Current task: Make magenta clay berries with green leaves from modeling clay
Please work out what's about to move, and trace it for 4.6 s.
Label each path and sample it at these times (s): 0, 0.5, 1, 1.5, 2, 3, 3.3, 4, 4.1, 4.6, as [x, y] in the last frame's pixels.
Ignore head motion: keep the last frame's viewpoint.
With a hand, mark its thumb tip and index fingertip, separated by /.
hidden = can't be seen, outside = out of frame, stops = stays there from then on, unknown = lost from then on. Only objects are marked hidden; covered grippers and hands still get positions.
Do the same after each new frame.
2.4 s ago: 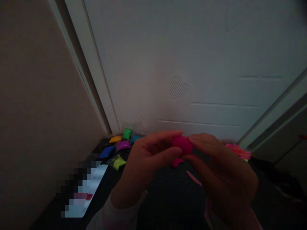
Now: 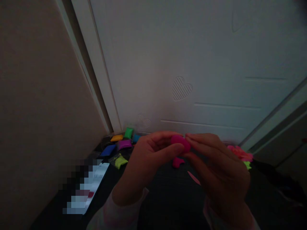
magenta clay berry: [181, 144] [181, 143] [180, 143] [180, 142] [184, 146] [179, 144] [178, 142] [182, 145] [182, 145] [185, 152]
left hand: [183, 147]/[183, 138] [183, 147]/[183, 137] [182, 146]/[183, 137] [180, 144]/[183, 136] [181, 144]/[185, 137] [180, 145]/[181, 138] [179, 142]/[180, 138] [183, 155]/[177, 137] [182, 155]/[178, 138] [187, 156]/[181, 135]

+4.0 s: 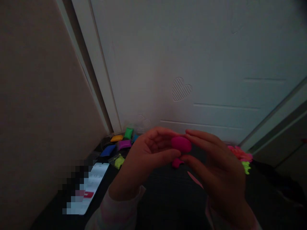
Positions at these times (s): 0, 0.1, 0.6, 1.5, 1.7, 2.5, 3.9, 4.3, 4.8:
magenta clay berry: [181, 144] [181, 145] [184, 152] [182, 151] [182, 150] [179, 142] [199, 142] [196, 142] [195, 142]
left hand: [182, 155]/[176, 137] [181, 154]/[177, 138] [186, 155]/[180, 135] [185, 157]/[183, 138] [182, 150]/[181, 136] [174, 143]/[175, 135] [187, 145]/[187, 148] [184, 146]/[192, 156] [181, 143]/[187, 158]
right hand: [181, 156]/[184, 137] [182, 155]/[184, 138] [181, 158]/[182, 144] [181, 156]/[179, 148] [178, 157]/[182, 141] [178, 156]/[185, 135] [203, 145]/[202, 132] [201, 148]/[204, 134] [202, 146]/[201, 134]

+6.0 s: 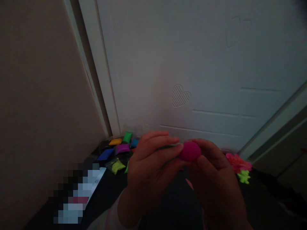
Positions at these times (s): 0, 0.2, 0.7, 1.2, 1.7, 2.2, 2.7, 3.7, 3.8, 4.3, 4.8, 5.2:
magenta clay berry: [190, 151] [192, 149] [191, 151] [191, 153] [190, 159] [189, 158] [186, 159] [192, 156] [192, 156] [193, 155] [193, 152] [194, 152]
left hand: [184, 160]/[184, 152] [184, 159]/[184, 148] [183, 160]/[182, 152] [189, 164]/[187, 148] [192, 169]/[190, 150] [195, 167]/[190, 148] [189, 164]/[188, 148] [190, 165]/[187, 149] [189, 165]/[186, 152] [188, 165]/[188, 152] [186, 162]/[185, 150] [185, 162]/[185, 152]
right hand: [194, 156]/[196, 143] [196, 154]/[197, 141] [193, 156]/[196, 143] [196, 157]/[196, 141] [199, 161]/[195, 149] [195, 157]/[190, 147] [193, 160]/[190, 150] [194, 159]/[195, 147] [193, 159]/[195, 147] [193, 156]/[194, 146] [195, 154]/[196, 144] [193, 153]/[195, 142]

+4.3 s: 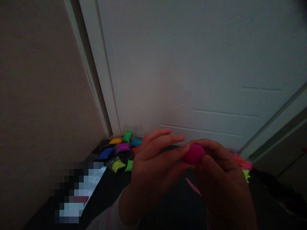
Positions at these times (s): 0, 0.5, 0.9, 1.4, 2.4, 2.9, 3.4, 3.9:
magenta clay berry: [194, 154] [195, 151] [196, 152] [196, 150] [197, 148] stops
left hand: [190, 164]/[190, 151] [188, 162]/[186, 149] [186, 161]/[186, 151] [185, 161]/[186, 153] [182, 158]/[186, 153] [180, 156]/[185, 153] [180, 155]/[185, 152] [183, 157]/[187, 151]
right hand: [194, 156]/[195, 145] [196, 153]/[198, 144] [194, 152]/[197, 142] [200, 151]/[199, 143] stops

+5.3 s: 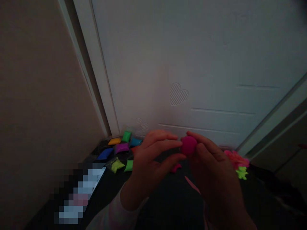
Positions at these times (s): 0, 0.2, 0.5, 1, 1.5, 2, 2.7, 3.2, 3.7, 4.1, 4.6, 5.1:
magenta clay berry: [189, 146] [188, 144] [180, 142] [168, 134] [179, 142] [179, 145] [177, 143] [175, 142] [171, 139] [173, 140] [172, 139] [160, 158]
left hand: [185, 158]/[184, 146] [177, 153]/[180, 142] [175, 144]/[178, 136] [166, 135]/[168, 131] [179, 143]/[184, 139] [179, 146]/[184, 140] [177, 144]/[181, 139] [175, 141]/[179, 138] [172, 138]/[175, 137] [172, 138]/[175, 137] [172, 137]/[175, 136] [162, 158]/[160, 152]
right hand: [194, 144]/[188, 134] [193, 145]/[189, 132] [185, 142]/[185, 138] [178, 144]/[178, 130] [175, 146]/[175, 134] [174, 148]/[175, 139] [173, 148]/[174, 137] [174, 148]/[175, 136] [177, 147]/[174, 139] [178, 147]/[175, 141] [179, 146]/[175, 139] [166, 162]/[165, 157]

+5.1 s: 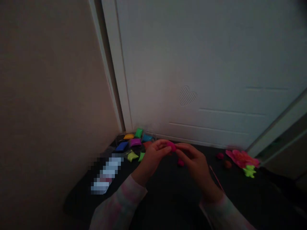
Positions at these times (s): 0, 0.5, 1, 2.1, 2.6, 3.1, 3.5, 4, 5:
magenta clay berry: [171, 147] [174, 161] [175, 165] hidden [173, 175] stops
light green clay piece: hidden hidden hidden [170, 166] [172, 167] [172, 163] [175, 167] [176, 163] [168, 159]
left hand: [173, 147]/[171, 143] [174, 161]/[174, 160] [167, 158]/[166, 156] [173, 170]/[172, 174] [174, 168]/[174, 170] [173, 166]/[171, 163] [175, 168]/[171, 164] [173, 165]/[170, 162] [167, 159]/[166, 157]
right hand: [177, 152]/[175, 148] [176, 164]/[177, 160] [174, 171]/[173, 163] [173, 174]/[170, 167] [177, 171]/[177, 170] [176, 167]/[173, 161] [174, 169]/[174, 168] [182, 162]/[182, 165] [188, 161]/[187, 156]

